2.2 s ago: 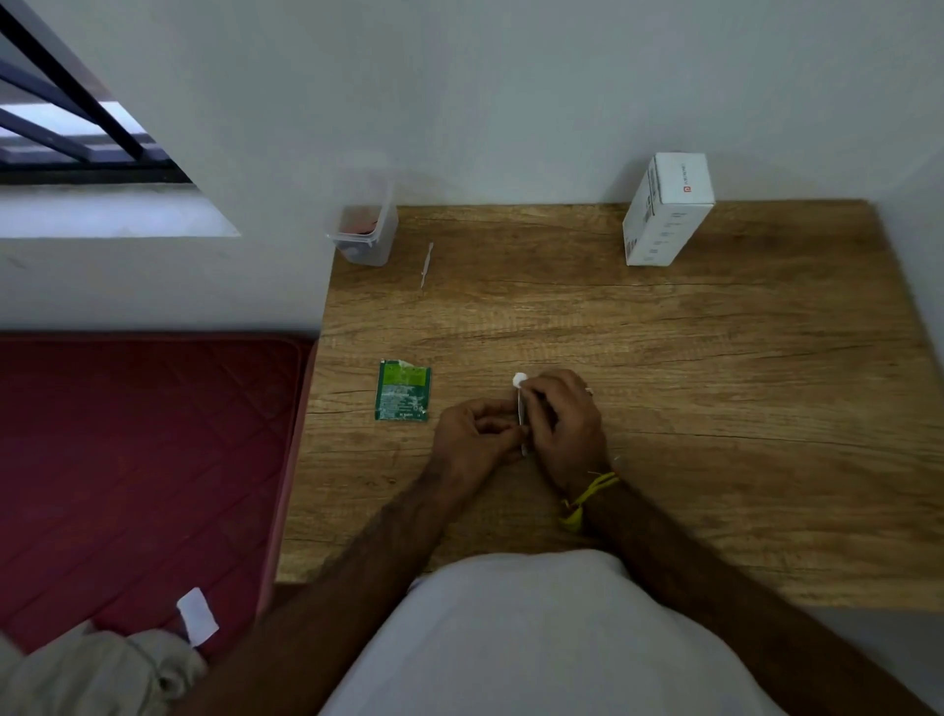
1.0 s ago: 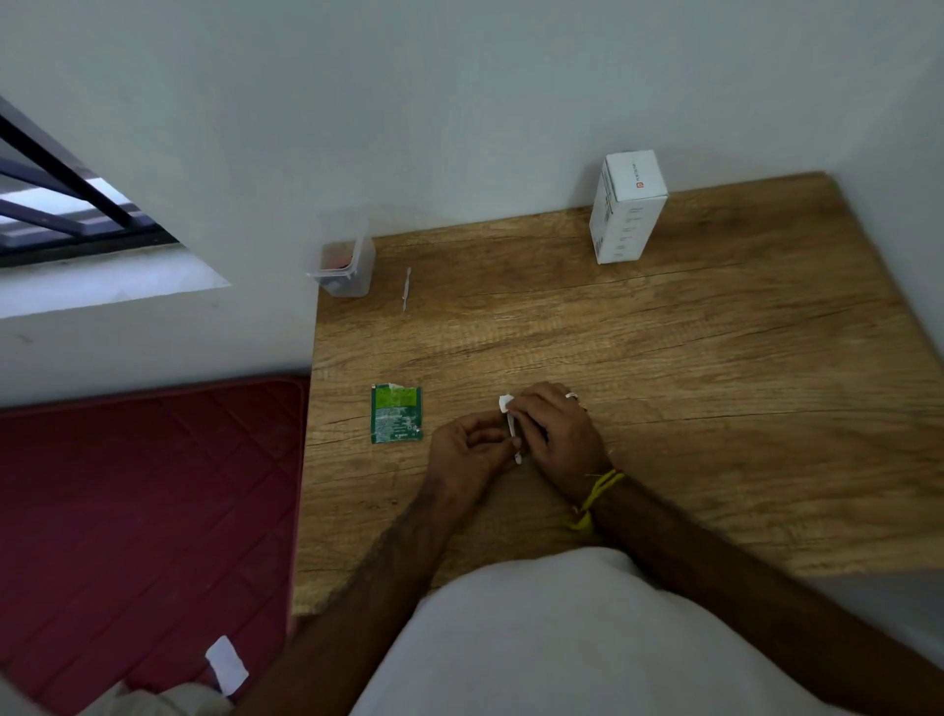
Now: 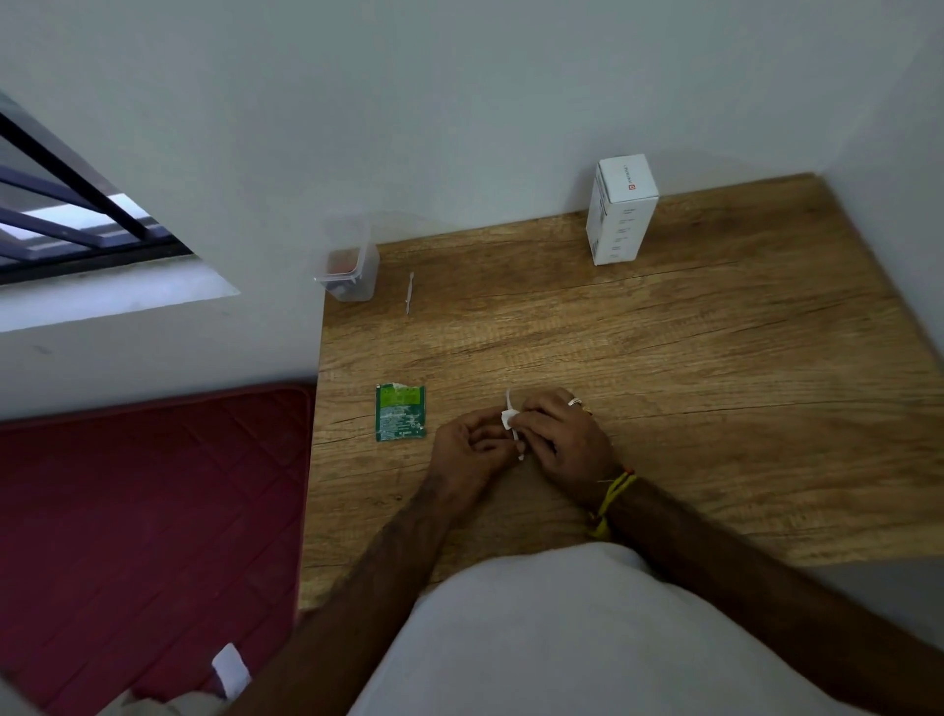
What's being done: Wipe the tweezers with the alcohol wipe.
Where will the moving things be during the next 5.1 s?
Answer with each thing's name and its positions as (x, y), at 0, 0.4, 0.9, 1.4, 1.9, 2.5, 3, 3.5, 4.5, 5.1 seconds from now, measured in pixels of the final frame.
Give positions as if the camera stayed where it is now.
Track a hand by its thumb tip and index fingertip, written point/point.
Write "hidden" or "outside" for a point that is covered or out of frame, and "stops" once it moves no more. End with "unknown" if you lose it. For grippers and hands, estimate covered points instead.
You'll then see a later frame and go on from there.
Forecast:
white alcohol wipe: (509, 418) (510, 421) (512, 435) (515, 443) (516, 445) (537, 406) (519, 402) (517, 402) (518, 399) (517, 412)
left hand: (522, 453)/(516, 413) (521, 457)/(510, 416) (503, 413)/(512, 418) (510, 418)/(511, 423) (518, 427)/(499, 412) stops
right hand: (525, 425)/(515, 416) (527, 428)/(517, 422) (526, 442)/(513, 432) (527, 450)/(519, 442) (526, 452)/(517, 443) (548, 401)/(546, 393) (525, 399)/(522, 392) (521, 399)/(513, 400) (520, 398)/(513, 402) (522, 405)/(515, 410)

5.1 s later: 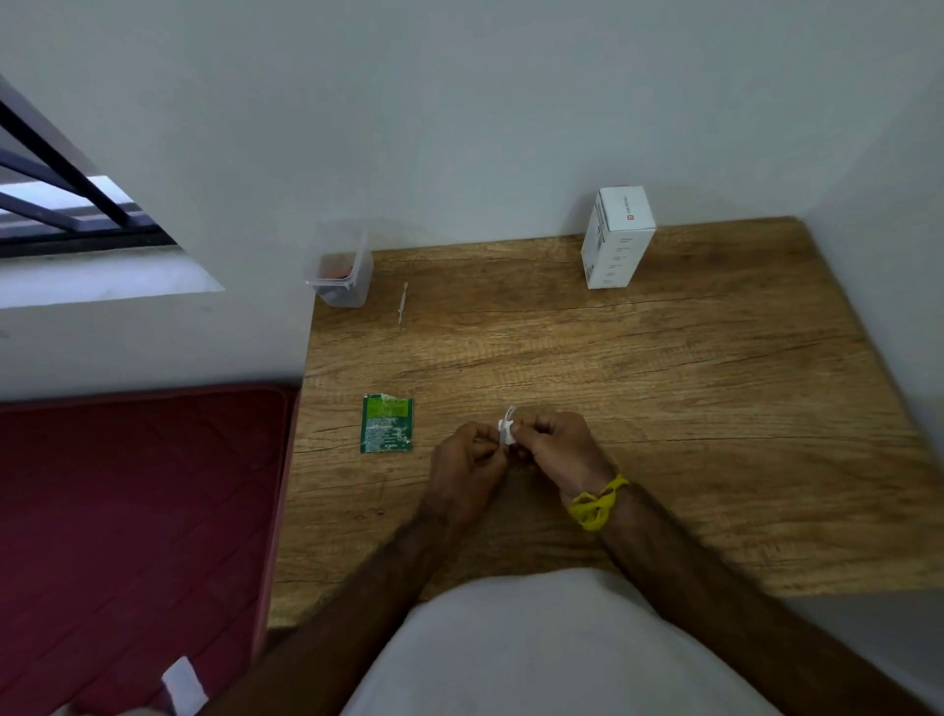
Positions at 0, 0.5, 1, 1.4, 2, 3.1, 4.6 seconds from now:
left hand: (508, 453)/(508, 443) (518, 450)/(507, 444) (506, 455)/(501, 442) (505, 460)/(502, 444) (506, 453)/(503, 441) (514, 437)/(502, 408) (506, 440)/(504, 424)
right hand: (513, 424)/(505, 430) (537, 424)/(528, 410) (525, 441)/(521, 419) (530, 440)/(519, 420) (537, 432)/(528, 416) (518, 430)/(507, 426) (519, 416)/(516, 420)

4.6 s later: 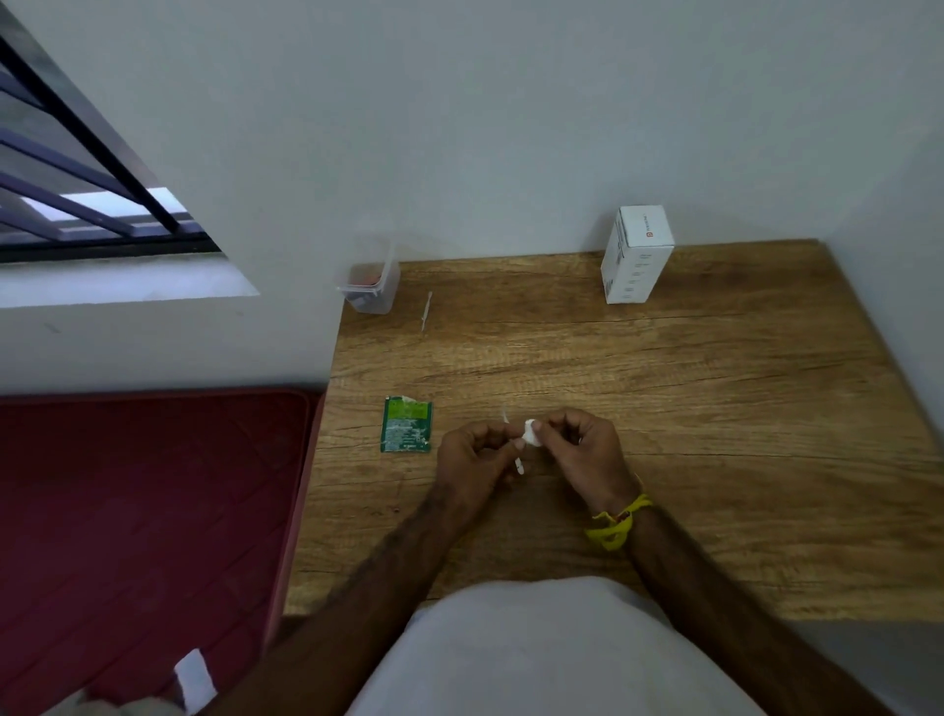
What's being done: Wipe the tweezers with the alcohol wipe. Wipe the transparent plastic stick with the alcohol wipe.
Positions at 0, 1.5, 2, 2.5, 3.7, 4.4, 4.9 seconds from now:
metal tweezers: (513, 443) hidden (374, 277) stops
white alcohol wipe: (531, 433) (497, 364) (498, 365) (500, 363) (515, 408) (514, 411) (514, 416)
left hand: (521, 444)/(520, 429) (359, 261)/(339, 251) (425, 309)/(415, 314) (447, 328)/(447, 327) (513, 456)/(521, 436) stops
right hand: (534, 422)/(532, 425) (506, 356)/(506, 360) (505, 355)/(508, 360) (505, 356)/(507, 361) (526, 420)/(522, 401) (526, 424)/(519, 405) (524, 430)/(517, 413)

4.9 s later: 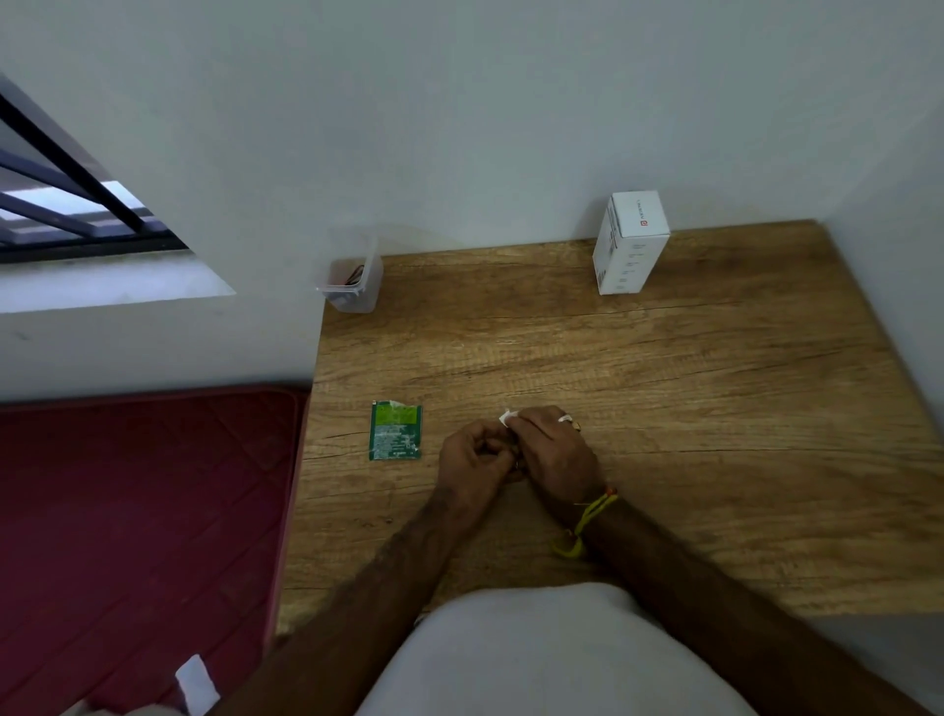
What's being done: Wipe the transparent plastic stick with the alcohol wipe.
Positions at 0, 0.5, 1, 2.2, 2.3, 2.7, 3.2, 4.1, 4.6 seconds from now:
white alcohol wipe: (506, 418) (509, 427) (513, 434) (517, 452) (516, 449) (515, 459) (521, 424) (515, 417) (515, 416)
transparent plastic stick: hidden (509, 434) (511, 437) (512, 435) (512, 434) (511, 428) (520, 439) (520, 459) (520, 459)
left hand: (506, 460)/(512, 440) (510, 456)/(509, 425) (515, 462)/(505, 424) (488, 455)/(515, 423) (492, 450)/(514, 422) (521, 433)/(510, 422) (518, 446)/(520, 432) stops
right hand: (517, 433)/(509, 414) (524, 442)/(512, 424) (527, 446)/(515, 430) (528, 467)/(516, 447) (526, 469)/(515, 447) (526, 471)/(516, 457) (533, 432)/(522, 421) (525, 434)/(517, 415) (526, 435)/(517, 414)

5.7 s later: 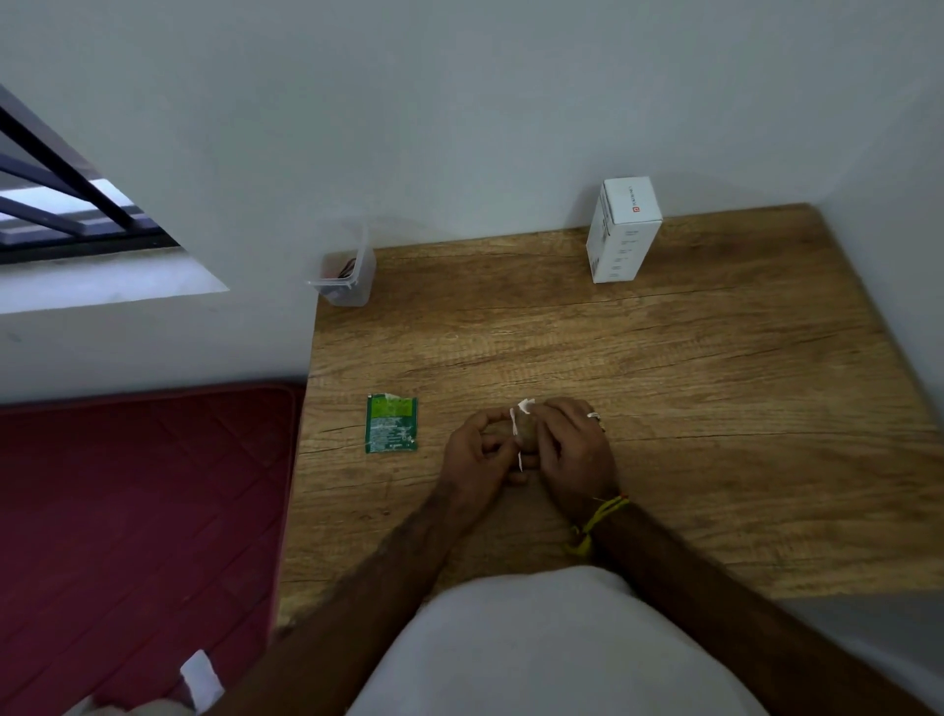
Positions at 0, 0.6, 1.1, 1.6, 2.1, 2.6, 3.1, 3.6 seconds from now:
white alcohol wipe: (525, 404) (512, 425) (515, 430) (516, 434) (515, 447) (519, 453) (519, 455) (531, 445)
left hand: (518, 441)/(516, 415) (517, 447)/(516, 418) (522, 456)/(518, 418) (520, 447)/(520, 415) (503, 410)/(518, 414) (511, 413)/(513, 419) (510, 412)/(512, 419) (497, 405)/(502, 410)
right hand: (542, 422)/(530, 404) (525, 436)/(514, 421) (530, 444)/(518, 426) (532, 449)/(518, 430) (526, 459)/(515, 442) (532, 466)/(519, 451) (533, 465)/(520, 453) (555, 447)/(541, 436)

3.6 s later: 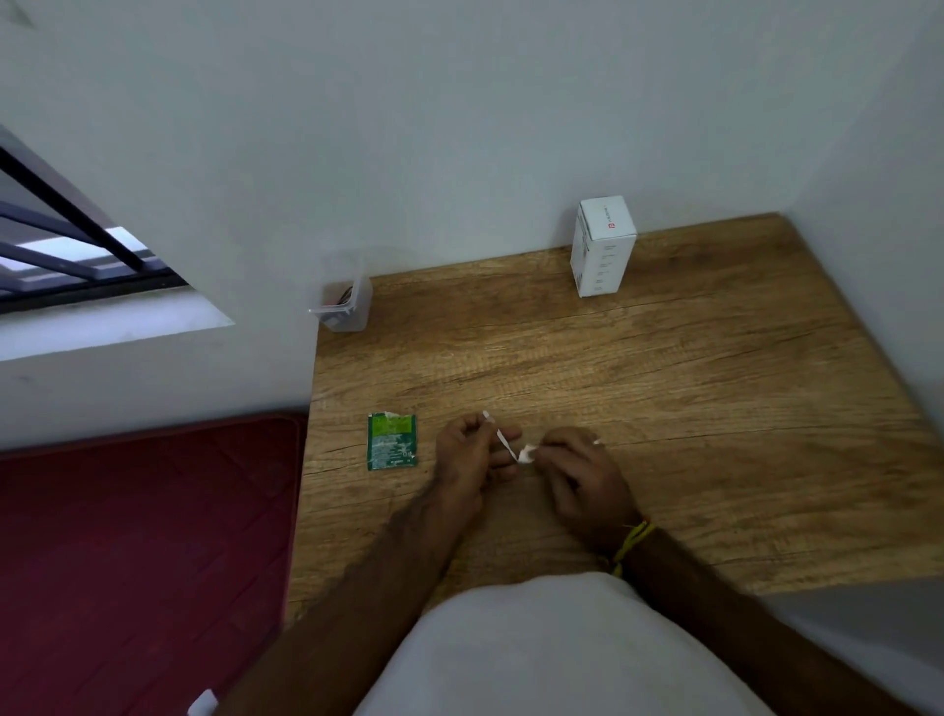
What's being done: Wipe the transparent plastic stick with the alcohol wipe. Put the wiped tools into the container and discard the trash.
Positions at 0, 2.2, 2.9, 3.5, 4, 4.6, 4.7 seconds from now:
white alcohol wipe: (527, 453) (455, 349) (469, 378) (463, 414) (444, 440) (457, 435) (463, 419)
green wipe packet: (392, 440) (392, 440) (414, 439) (449, 445) (450, 461) (443, 449) (444, 451)
left hand: (492, 417)/(498, 422) (350, 286)/(333, 283) (431, 434)/(391, 411) (467, 458)/(429, 419) (472, 460)/(436, 421) (463, 450)/(445, 419) (462, 450)/(449, 423)
right hand: (550, 454)/(536, 444) (459, 349)/(456, 350) (475, 378)/(473, 383) (469, 410)/(466, 408) (448, 436)/(448, 438) (461, 426)/(461, 431) (471, 415)/(469, 420)

